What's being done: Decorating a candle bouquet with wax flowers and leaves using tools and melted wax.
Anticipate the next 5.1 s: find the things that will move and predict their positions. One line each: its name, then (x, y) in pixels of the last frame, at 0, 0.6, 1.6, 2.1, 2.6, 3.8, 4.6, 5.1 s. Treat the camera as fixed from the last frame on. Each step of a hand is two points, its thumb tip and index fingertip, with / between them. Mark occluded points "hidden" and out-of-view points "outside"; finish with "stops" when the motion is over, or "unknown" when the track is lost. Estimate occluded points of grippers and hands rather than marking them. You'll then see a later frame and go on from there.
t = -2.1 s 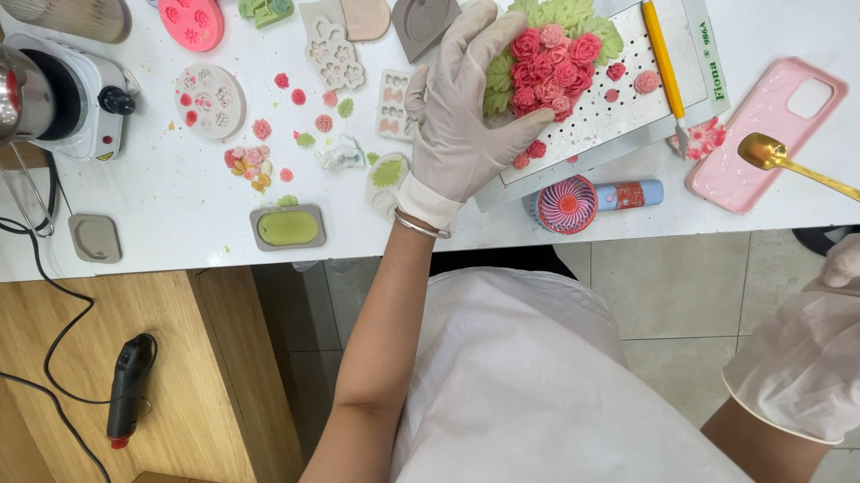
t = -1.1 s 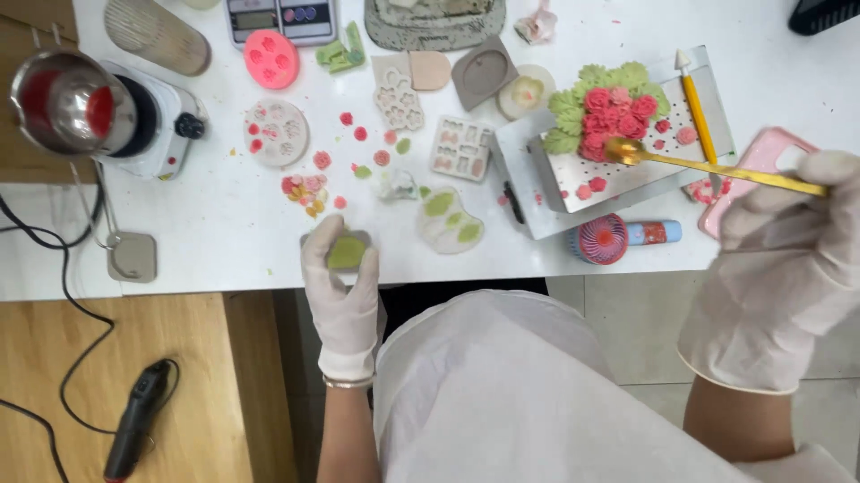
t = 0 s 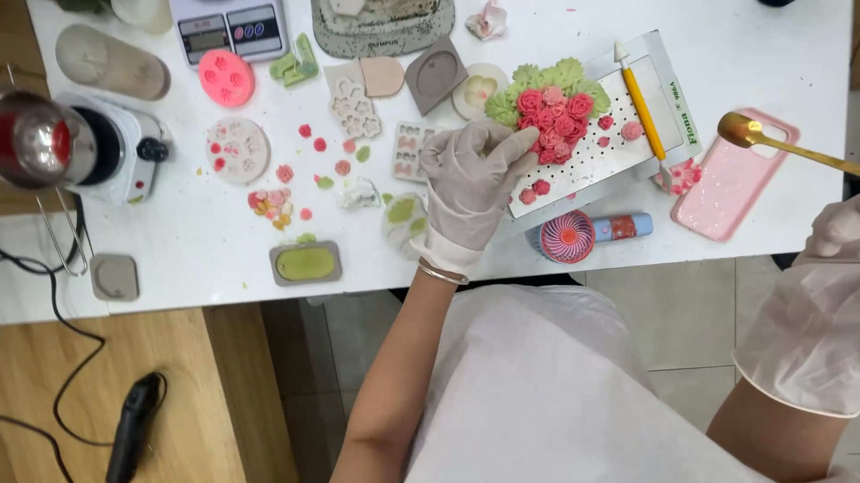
long gold spoon: (813, 156) (792, 133) hidden hidden (796, 141) (737, 103) (65, 112) (109, 104)
left hand: (532, 161)/(534, 133) (528, 152)/(535, 126) (534, 146)/(532, 108) (538, 148)/(533, 107) (545, 144)/(538, 112) (255, 266)/(219, 255) (87, 216)/(68, 215) (112, 211)/(115, 211)
right hand: outside/(856, 227) (762, 229)/(744, 231) unknown

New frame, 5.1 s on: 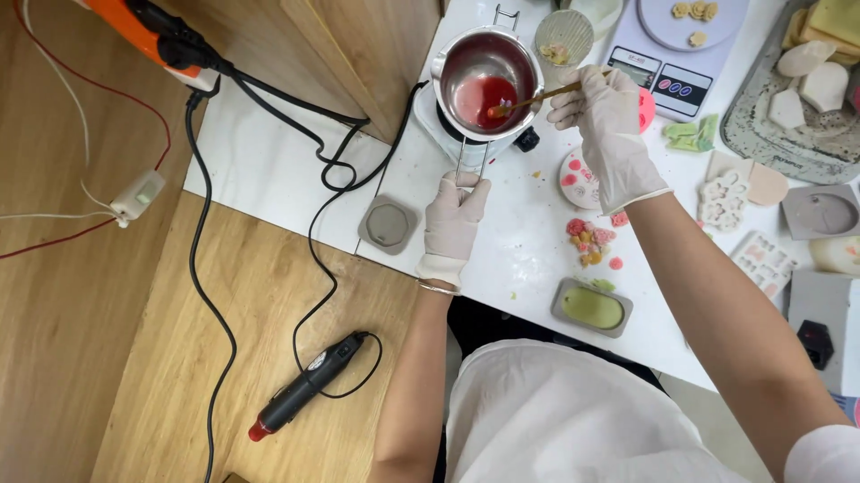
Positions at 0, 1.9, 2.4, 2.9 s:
long gold spoon: (548, 94) outside hidden hidden
steel melting pot with wire handle: (486, 83) outside stops
left hand: (490, 186)/(479, 185) outside outside outside
right hand: (592, 63)/(575, 78) outside unknown

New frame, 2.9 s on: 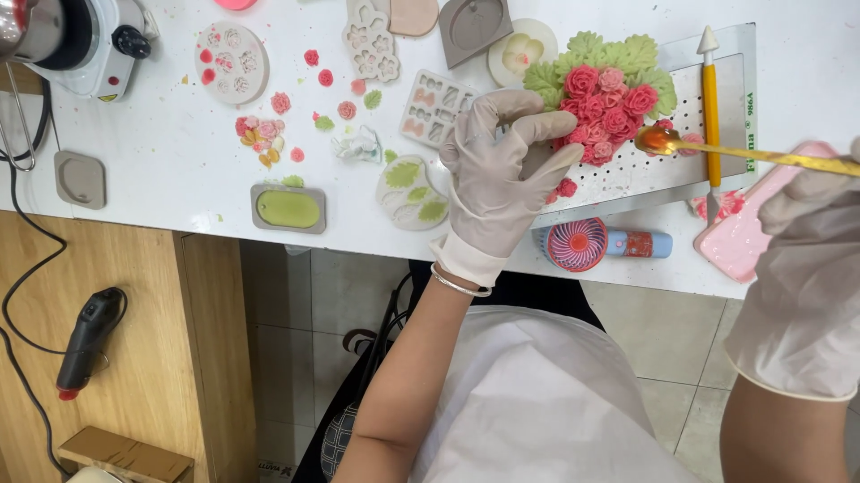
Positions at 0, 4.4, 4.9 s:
left hand: (579, 158)/(569, 124) (589, 158)/(585, 117) (602, 164)/(597, 110)

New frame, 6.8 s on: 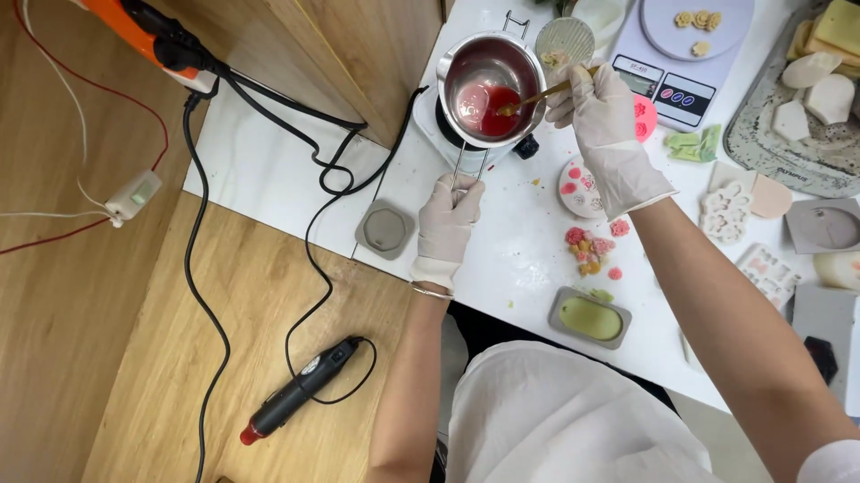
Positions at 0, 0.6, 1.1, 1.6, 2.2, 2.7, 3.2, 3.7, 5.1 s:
long gold spoon: (547, 93) (615, 116) outside outside outside outside outside outside outside
steel melting pot with wire handle: (490, 89) (488, 95) (570, 109) stops
left hand: (482, 188)/(477, 187) (481, 190)/(476, 189) (602, 223)/(576, 193) outside outside outside outside outside outside
right hand: (577, 66)/(564, 78) (677, 97)/(640, 108) outside outside outside outside outside outside outside

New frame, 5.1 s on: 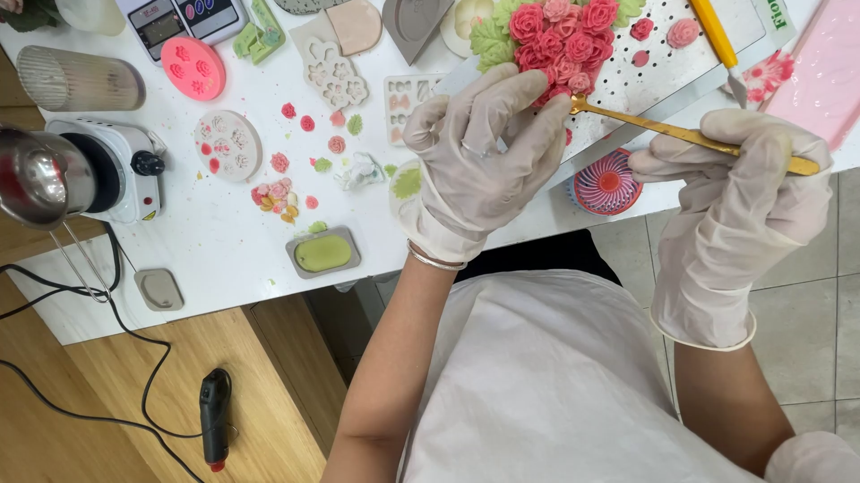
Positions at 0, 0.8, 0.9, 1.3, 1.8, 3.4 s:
long gold spoon: (688, 136) (694, 143) (704, 149) (754, 162) (778, 158) (669, 104)
left hand: (544, 125)/(567, 100) (542, 131)/(555, 99) (541, 128)/(555, 98) (539, 129)/(561, 95) (534, 118)/(536, 87) (527, 109)/(513, 91)
right hand: (773, 158)/(727, 149) (795, 175)/(741, 170) (808, 176)/(740, 176) outside/(799, 197) outside/(813, 176) (758, 145)/(712, 131)

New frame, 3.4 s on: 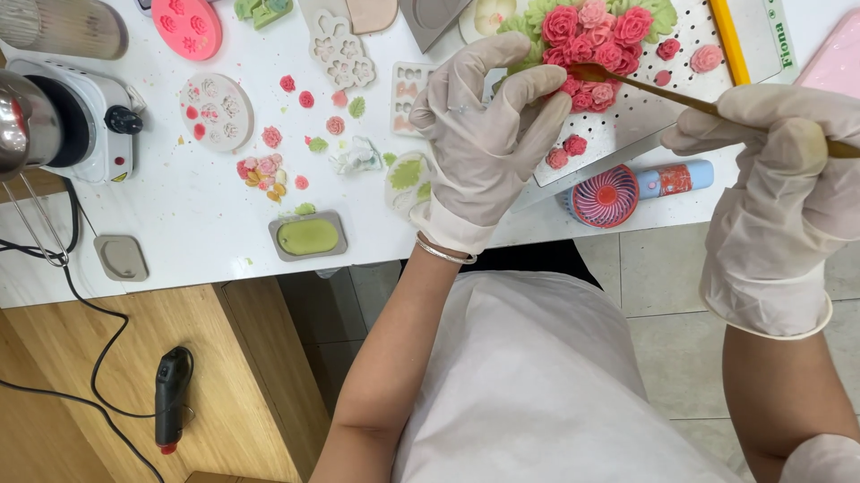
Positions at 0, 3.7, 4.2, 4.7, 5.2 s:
long gold spoon: (709, 109) hidden hidden outside (413, 301)
left hand: (562, 101)/(555, 79) (576, 102)/(554, 58) (507, 124)/(480, 93) (452, 276)/(437, 255) (271, 284)/(252, 272)

